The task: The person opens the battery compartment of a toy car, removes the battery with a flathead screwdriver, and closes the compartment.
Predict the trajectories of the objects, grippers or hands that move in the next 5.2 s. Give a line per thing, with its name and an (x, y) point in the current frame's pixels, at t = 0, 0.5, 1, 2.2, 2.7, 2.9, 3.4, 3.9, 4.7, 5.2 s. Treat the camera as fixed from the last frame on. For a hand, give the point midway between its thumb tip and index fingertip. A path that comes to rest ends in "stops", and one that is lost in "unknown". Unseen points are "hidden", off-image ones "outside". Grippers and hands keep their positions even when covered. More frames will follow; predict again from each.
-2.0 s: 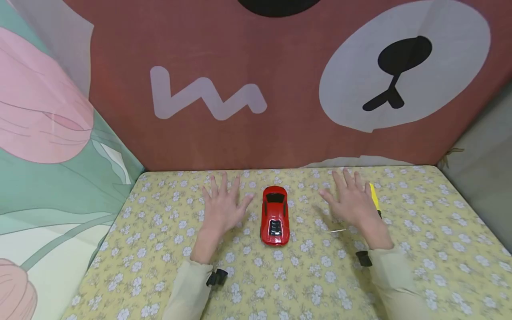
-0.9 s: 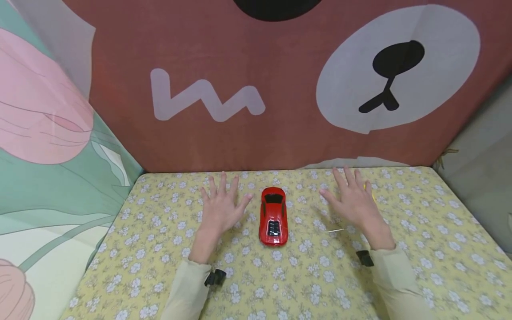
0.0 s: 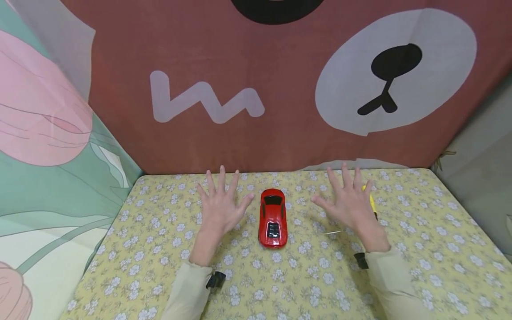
red toy car: (273, 219) (273, 219) (273, 219) (274, 217) (274, 218) (275, 217) (279, 213) (282, 210) (280, 204) (281, 204)
left hand: (247, 182) (248, 182) (255, 183) (279, 228) (283, 228) (283, 229) (278, 224) (276, 217) (269, 204) (269, 202)
right hand: (323, 182) (321, 181) (309, 176) (282, 196) (277, 203) (278, 203) (286, 202) (297, 200) (303, 203) (306, 209)

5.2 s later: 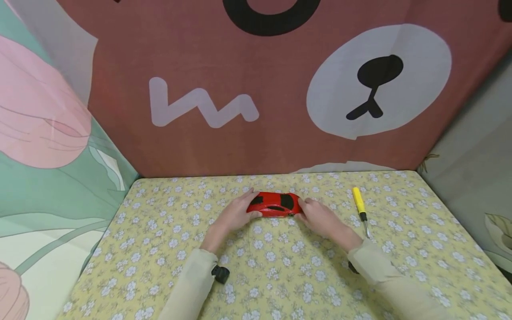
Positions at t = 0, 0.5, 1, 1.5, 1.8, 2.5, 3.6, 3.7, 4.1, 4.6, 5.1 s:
red toy car: (274, 204) (276, 204) (275, 206) (276, 203) (276, 195) (278, 191) (278, 192) (278, 193) (277, 196) stops
left hand: (263, 203) (263, 204) (264, 204) (262, 195) (259, 189) (262, 188) (260, 184) (259, 186) (258, 187) (261, 186) (262, 189)
right hand: (298, 209) (292, 205) (290, 204) (294, 197) (296, 190) (299, 188) (301, 182) (300, 182) (299, 184) stops

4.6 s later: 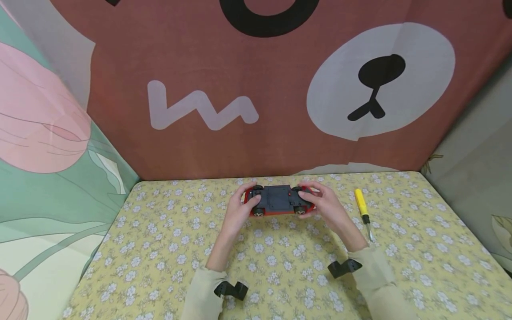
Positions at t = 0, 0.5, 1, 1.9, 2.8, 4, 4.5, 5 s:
right hand: (301, 188) (301, 190) (300, 191) (317, 183) (297, 207) (297, 207) (296, 202) (291, 197)

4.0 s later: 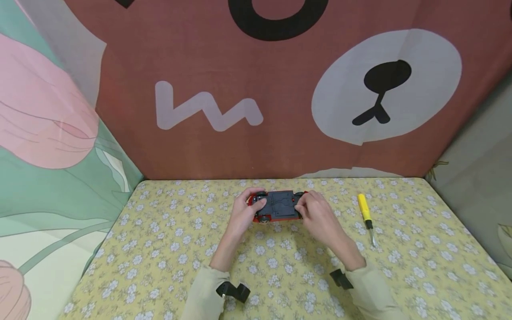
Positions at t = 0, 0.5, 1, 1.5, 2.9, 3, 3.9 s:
black battery cover: (283, 204) (283, 203) (286, 204) (288, 205) (319, 187) (320, 187) (331, 189)
right hand: (300, 210) (298, 204) (293, 199) (293, 197) (329, 181) (330, 181) (342, 182)

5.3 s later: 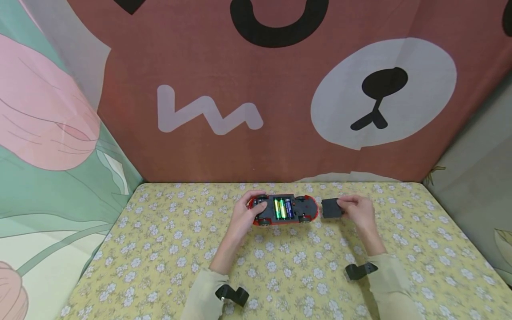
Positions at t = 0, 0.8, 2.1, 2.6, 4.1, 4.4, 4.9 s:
yellow-handled screwdriver: (365, 214) (365, 214) (365, 214) (368, 223) (373, 207) (368, 191) (344, 172)
right hand: (341, 200) (338, 206) (369, 205) (371, 208) (376, 197) (370, 177) (351, 160)

